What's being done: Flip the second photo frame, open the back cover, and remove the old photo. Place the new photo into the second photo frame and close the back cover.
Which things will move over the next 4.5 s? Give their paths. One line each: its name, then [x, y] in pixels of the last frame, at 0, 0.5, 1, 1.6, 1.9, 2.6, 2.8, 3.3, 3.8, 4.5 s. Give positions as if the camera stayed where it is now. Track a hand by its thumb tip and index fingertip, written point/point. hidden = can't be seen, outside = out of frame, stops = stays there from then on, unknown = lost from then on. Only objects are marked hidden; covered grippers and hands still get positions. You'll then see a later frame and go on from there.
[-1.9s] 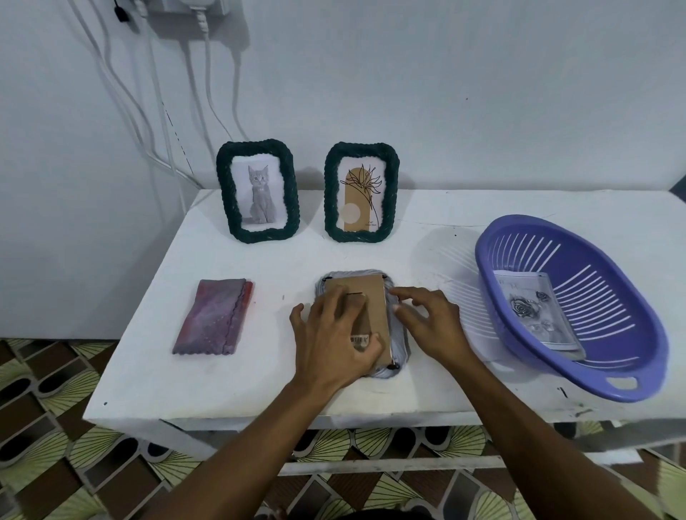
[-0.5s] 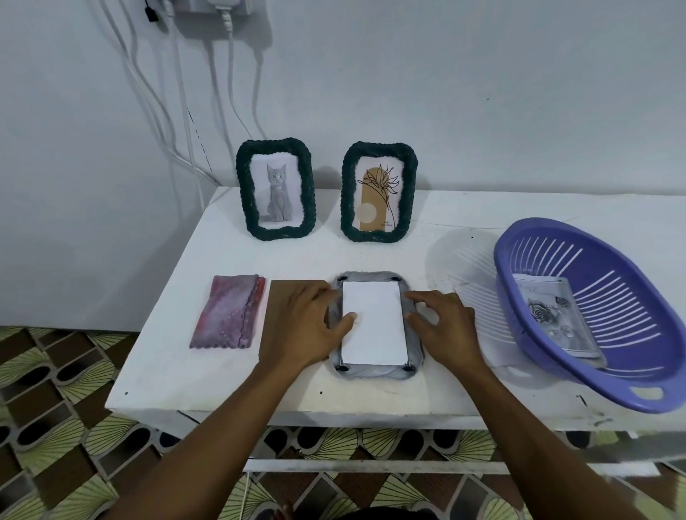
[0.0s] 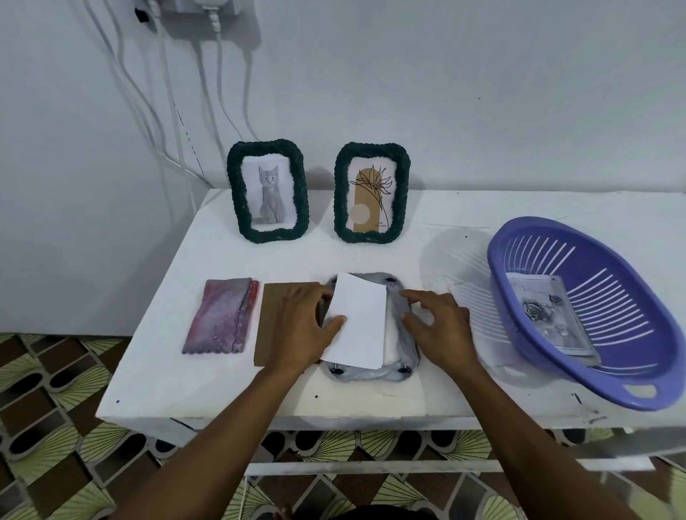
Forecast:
old kitten photo with white back: [356, 321] [359, 313] [450, 306] [498, 325] [491, 329] [486, 325] stops
rose drawing photo: [544, 313] [544, 313] [544, 313] [544, 313] [544, 313] [543, 320] [542, 310] [531, 273] [389, 304] [366, 327]
left hand: [346, 316]/[335, 299] [338, 305]/[346, 292] [429, 302]/[427, 280] [484, 320]/[473, 292] [481, 323]/[460, 303] [515, 297]/[495, 266] [516, 298]/[497, 266] [472, 259]/[465, 237] [369, 280]/[369, 260] [353, 310]/[343, 283]
right hand: [405, 314]/[402, 294] [409, 309]/[403, 290] [500, 294]/[492, 271] [503, 286]/[497, 263] [492, 292]/[486, 268] [505, 302]/[514, 278] [531, 296]/[524, 276] [528, 244]/[524, 219] [414, 286]/[407, 276] [386, 318]/[385, 308]

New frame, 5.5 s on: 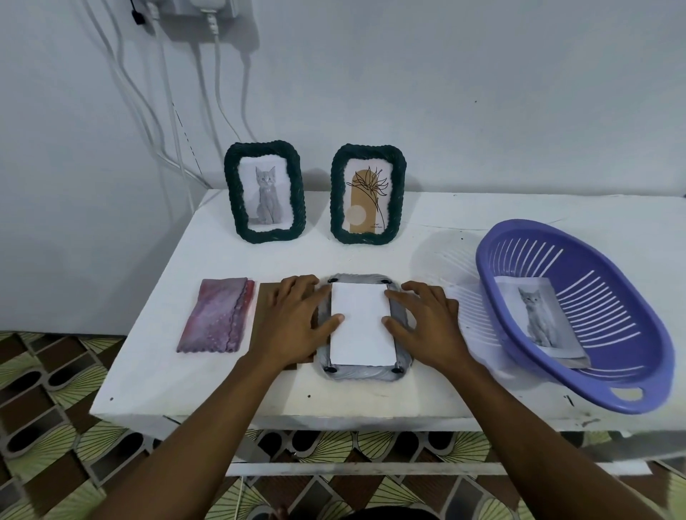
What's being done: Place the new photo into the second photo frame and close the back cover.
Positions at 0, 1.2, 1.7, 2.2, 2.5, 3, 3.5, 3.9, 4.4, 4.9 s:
brown cardboard back cover: [279, 324] [355, 311] [363, 320] [363, 325] stops
left hand: [339, 314]/[328, 287] [370, 314]/[341, 266] [343, 308]/[340, 291] [342, 316]/[339, 298] [342, 318]/[336, 301] [344, 309]/[338, 295] [339, 289]/[339, 274] [338, 290]/[340, 278] [339, 339]/[341, 311] [340, 365]/[338, 323]
right hand: [386, 317]/[389, 290] [380, 290]/[379, 271] [390, 295]/[387, 283] [385, 304]/[381, 289] [383, 310]/[382, 300] [385, 306]/[385, 296] [386, 287]/[386, 275] [387, 290]/[385, 281] [396, 341]/[390, 318] [391, 370]/[385, 339]

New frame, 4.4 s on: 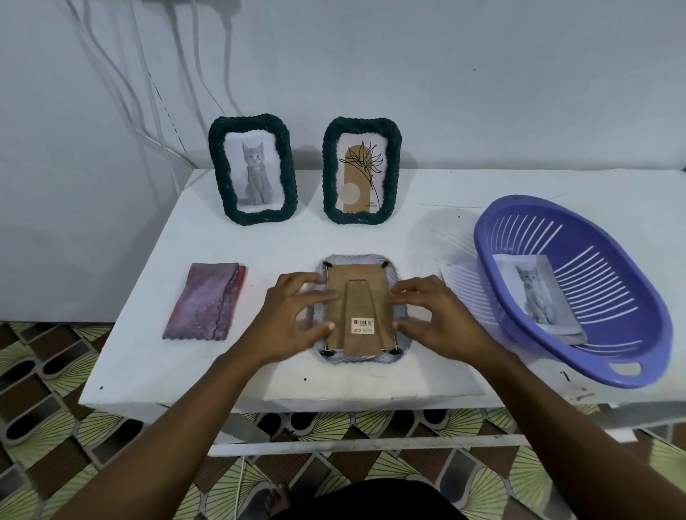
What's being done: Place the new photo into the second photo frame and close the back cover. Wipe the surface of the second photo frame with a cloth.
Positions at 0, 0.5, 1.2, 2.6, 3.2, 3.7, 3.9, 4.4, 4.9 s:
gray woven photo frame: [360, 308] [360, 308] [325, 298] [325, 284] [346, 299] stops
brown cardboard back cover: [360, 309] [360, 309] [325, 299] hidden hidden hidden hidden hidden hidden
rose drawing photo: hidden hidden hidden [325, 282] [346, 296] stops
folded purple-red cloth: [205, 301] [205, 301] [205, 301] [205, 301] [205, 301] [204, 300] [212, 299] [320, 281] [328, 288]
left hand: [334, 321]/[336, 293] [336, 347]/[333, 305] [322, 295]/[317, 265] [290, 286]/[301, 255] [313, 303]/[316, 278] [245, 285]/[240, 269] [231, 297]/[231, 271] [328, 281]/[335, 266] [335, 299]/[343, 287]
right hand: [393, 322]/[386, 299] [388, 350]/[382, 320] [370, 310]/[368, 291] [366, 289]/[362, 265] [377, 298]/[379, 277] stops

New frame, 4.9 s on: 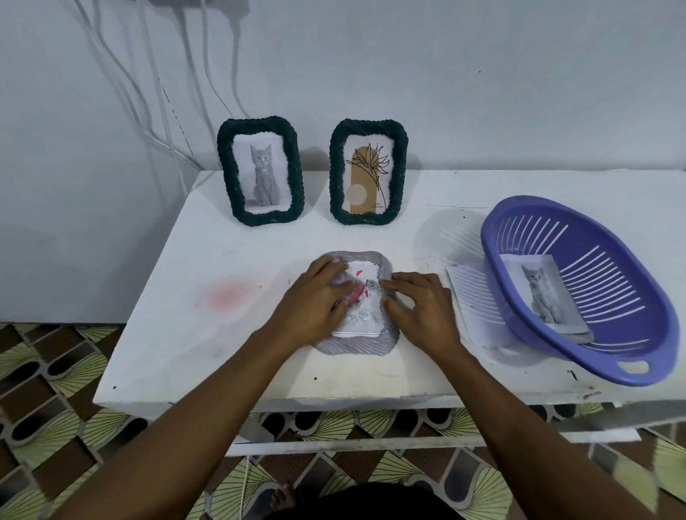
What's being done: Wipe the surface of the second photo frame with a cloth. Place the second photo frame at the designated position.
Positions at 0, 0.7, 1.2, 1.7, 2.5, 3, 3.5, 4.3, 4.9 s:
gray woven photo frame: [355, 302] [355, 302] [355, 302] [355, 302] [355, 302] [355, 302] [355, 303] [373, 275] [383, 253]
rose drawing photo: [358, 301] [358, 301] [358, 301] [358, 301] [358, 301] [358, 301] [355, 298] [373, 273] [383, 252]
folded purple-red cloth: [337, 288] [333, 286] [346, 293] [306, 291] [276, 306] [217, 300] [203, 306] stops
left hand: [344, 299]/[351, 287] [339, 292]/[347, 279] [356, 297]/[364, 285] [314, 281]/[320, 266] [285, 305]/[293, 286] [243, 302]/[228, 269] [331, 298]/[323, 273] [345, 277]/[354, 248] [359, 261]/[370, 223]
right hand: [385, 298]/[383, 282] [385, 296]/[384, 280] [386, 296]/[384, 282] [386, 298]/[383, 281] [388, 298]/[384, 282] [386, 295]/[381, 281] [384, 299]/[386, 277] [405, 267]/[408, 238] [417, 246]/[420, 217]

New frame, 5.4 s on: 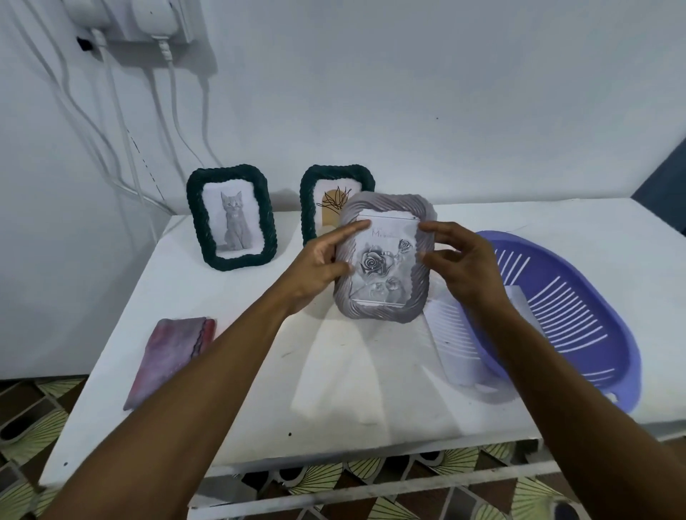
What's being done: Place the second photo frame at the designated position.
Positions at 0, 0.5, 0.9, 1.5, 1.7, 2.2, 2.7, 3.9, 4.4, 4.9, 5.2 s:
gray woven photo frame: [384, 257] [412, 229] [429, 216] stops
old kitten photo with white back: [461, 341] [461, 341] [461, 341] [461, 341] [461, 341] [461, 341] [461, 341] [417, 294] [416, 311] [407, 298] [428, 292]
rose drawing photo: [384, 257] [412, 231] [429, 218] stops
left hand: [355, 271]/[369, 226] [381, 250]/[401, 211] [400, 239]/[422, 199] [406, 229]/[424, 195] [405, 230]/[422, 197] [420, 237]/[414, 197] [457, 338]/[430, 277] [394, 301]/[412, 277] [412, 305]/[404, 278] [395, 289]/[377, 246] [421, 291]/[427, 263]
right hand: [420, 255]/[421, 227] [450, 228]/[446, 205] [468, 212]/[461, 191] [464, 210]/[459, 194] [463, 211]/[457, 195] [462, 212]/[462, 194] [457, 293]/[454, 263] [460, 278]/[461, 269] [428, 302]/[448, 268] [430, 291]/[433, 273] [449, 298]/[446, 274]

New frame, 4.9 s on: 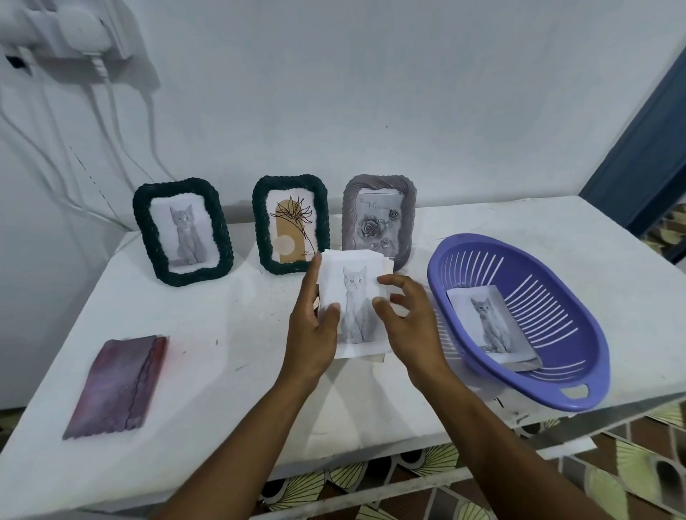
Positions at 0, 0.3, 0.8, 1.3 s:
old kitten photo with white back: [355, 303] [375, 296] [516, 261] [512, 300]
left hand: [341, 295]/[320, 254] [366, 295]/[371, 268] [461, 280]/[458, 264] [466, 298]/[461, 277]
right hand: [376, 295]/[378, 278] [395, 301]/[389, 277] [526, 266]/[529, 241] [525, 295]/[517, 276]

